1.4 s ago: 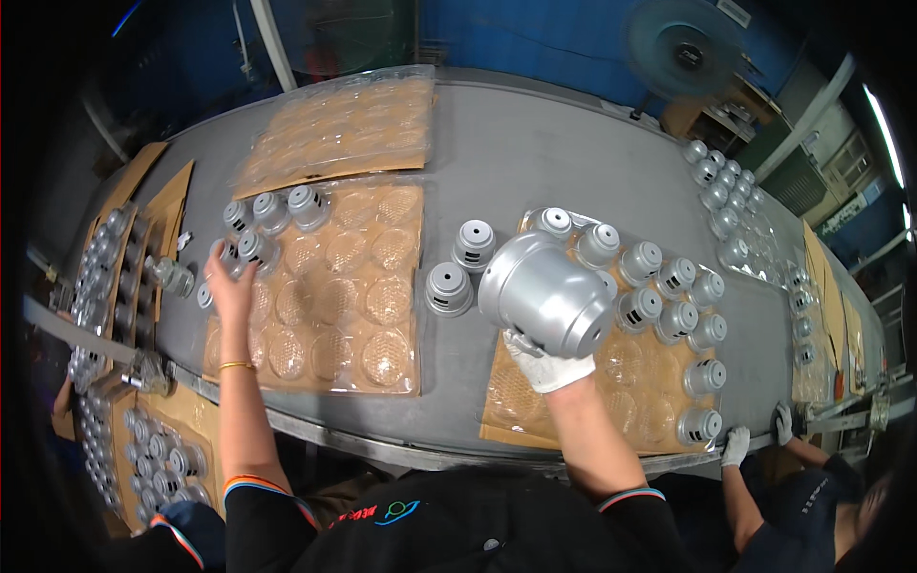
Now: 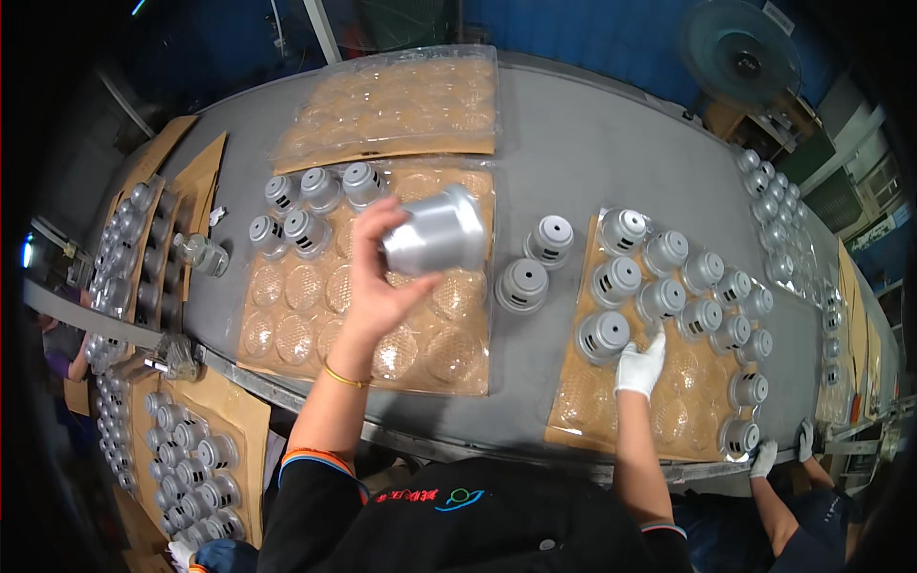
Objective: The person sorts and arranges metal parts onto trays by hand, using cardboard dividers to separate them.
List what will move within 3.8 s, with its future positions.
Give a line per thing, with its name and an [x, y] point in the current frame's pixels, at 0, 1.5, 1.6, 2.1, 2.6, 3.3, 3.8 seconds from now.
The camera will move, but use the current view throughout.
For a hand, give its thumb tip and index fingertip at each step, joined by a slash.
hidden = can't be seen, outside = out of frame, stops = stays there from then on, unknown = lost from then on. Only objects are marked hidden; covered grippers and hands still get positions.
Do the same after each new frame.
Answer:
silver metal cup housing: [434, 233] [587, 256] [583, 257] [534, 242] [541, 260] [534, 273] [566, 180]
left hand: [441, 276]/[398, 211] [373, 191]/[352, 163] [371, 192]/[349, 165] [526, 275]/[503, 208] [547, 328]/[500, 218] [553, 342]/[493, 234] [442, 237]/[411, 189]
right hand: [635, 337]/[655, 318] [644, 251]/[633, 257] [640, 252]/[628, 254] [585, 269]/[584, 260] [572, 296]/[584, 280] [568, 319]/[591, 304] [600, 187]/[593, 188]

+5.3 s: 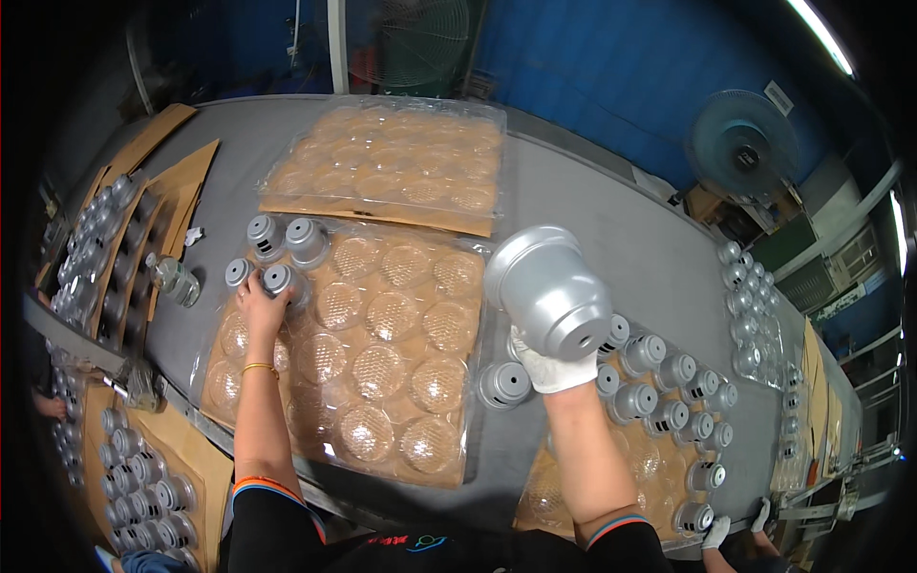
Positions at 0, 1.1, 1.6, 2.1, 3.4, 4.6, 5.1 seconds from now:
silver metal cup housing: [549, 291] [635, 428] [625, 441] hidden hidden [628, 452] [628, 452]
silver metal cup housing: [284, 285] [349, 289] [478, 371] [502, 399] [622, 461] [553, 492] [553, 492]
silver metal cup housing: [239, 276] [239, 276] [239, 276] [239, 276] [244, 261] [526, 404] [523, 389]
left hand: [287, 289]/[259, 265] [365, 311]/[324, 264] [478, 417]/[440, 350] [481, 431]/[500, 444] [267, 263]/[236, 239] [507, 447]/[522, 426] [501, 423]/[519, 434]
right hand: [572, 287]/[554, 280] [653, 443]/[649, 444] [645, 442]/[647, 440] [589, 425]/[603, 397] [645, 470]/[633, 469] [583, 393]/[566, 409] [582, 342]/[565, 345]

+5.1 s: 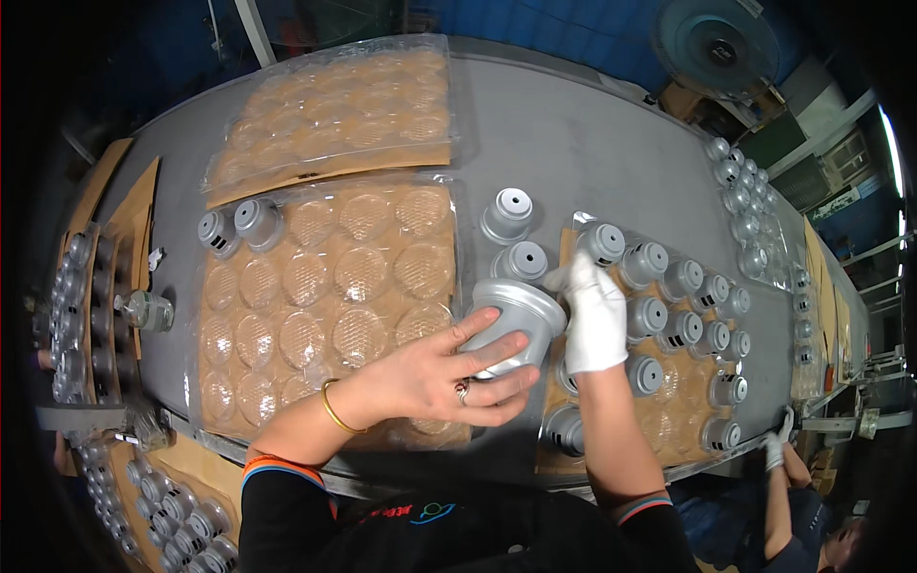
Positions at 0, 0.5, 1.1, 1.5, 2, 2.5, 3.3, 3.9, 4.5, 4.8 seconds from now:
silver metal cup housing: [512, 329] [594, 294] [644, 248] [684, 319] [621, 439] hidden hidden [620, 441] stops
silver metal cup housing: [258, 223] [258, 223] [263, 217] [303, 205] [538, 361] [552, 369] [646, 263] [706, 312] [686, 378] [679, 377]
silver metal cup housing: [218, 232] [218, 232] [218, 232] [218, 232] [218, 232] [218, 232] [239, 228] [212, 224] [208, 216] [245, 217]
left hand: [492, 376]/[512, 388] [309, 187]/[293, 150] [263, 223]/[238, 199] [311, 220]/[266, 189] [538, 403]/[502, 321] [519, 404]/[544, 427] [248, 249]/[219, 235] [227, 227]/[195, 218] [220, 220]/[182, 226] [262, 244]/[203, 231]
right hand: [568, 265]/[550, 271] [606, 275]/[580, 260] [649, 287]/[650, 283] [699, 347]/[688, 336] [642, 426]/[635, 428] [603, 381]/[589, 370] [667, 298]/[665, 294] [719, 345]/[712, 345] [695, 393]/[687, 397] [712, 373]/[723, 363]

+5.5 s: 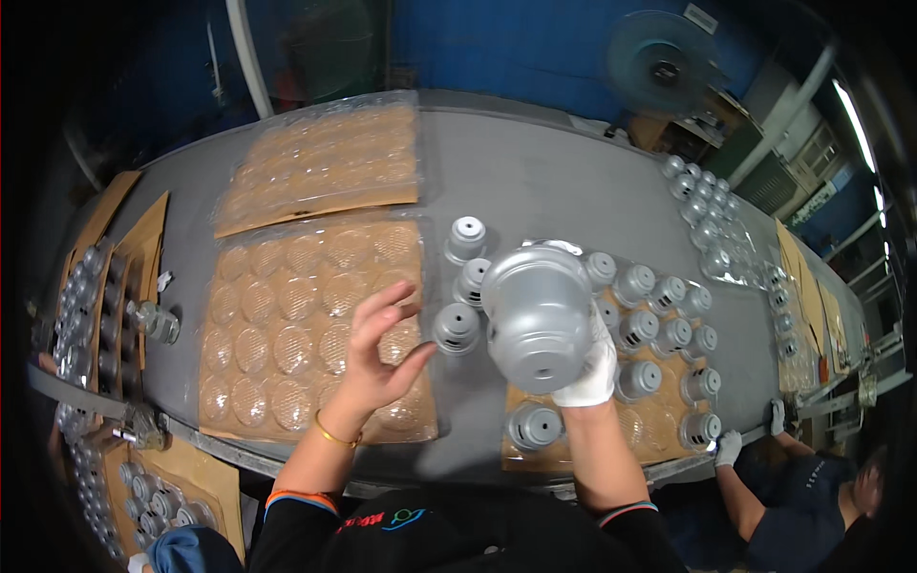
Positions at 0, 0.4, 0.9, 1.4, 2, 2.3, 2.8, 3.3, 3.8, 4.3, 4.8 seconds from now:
silver metal cup housing: [537, 318] [665, 307] [671, 332] [660, 379] [667, 360] [661, 357] [650, 328] [586, 385] [621, 384] [643, 394] [714, 335]
left hand: [432, 348]/[402, 318] [458, 383]/[425, 333] [584, 398]/[562, 324] [634, 323]/[641, 300] [642, 390]/[609, 314] [625, 343]/[623, 293] [634, 407]/[583, 305] [594, 438]/[543, 332] [627, 443]/[578, 357] [607, 429]/[648, 434] [409, 392]/[371, 371]
right hand: [586, 297]/[564, 276] [660, 328]/[656, 327] [691, 364]/[678, 359] [668, 401]/[651, 383] [666, 367]/[638, 338] [664, 367]/[638, 353] [662, 355]/[646, 347] [610, 406]/[608, 384] [658, 390]/[650, 372] [684, 375]/[669, 344] [725, 359]/[720, 336]

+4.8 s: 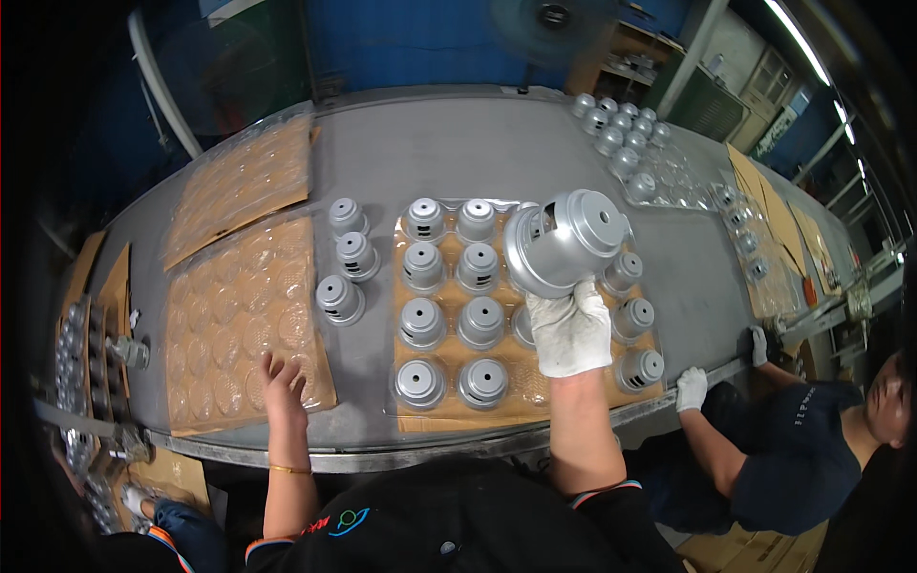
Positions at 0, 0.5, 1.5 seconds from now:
silver metal cup housing: [565, 244] [594, 329] [534, 376]
left hand: [292, 363]/[270, 352] [249, 413]/[230, 415] [234, 396]/[237, 384]
right hand: [588, 269]/[571, 243] [621, 334]/[610, 314] [525, 376]/[534, 349]

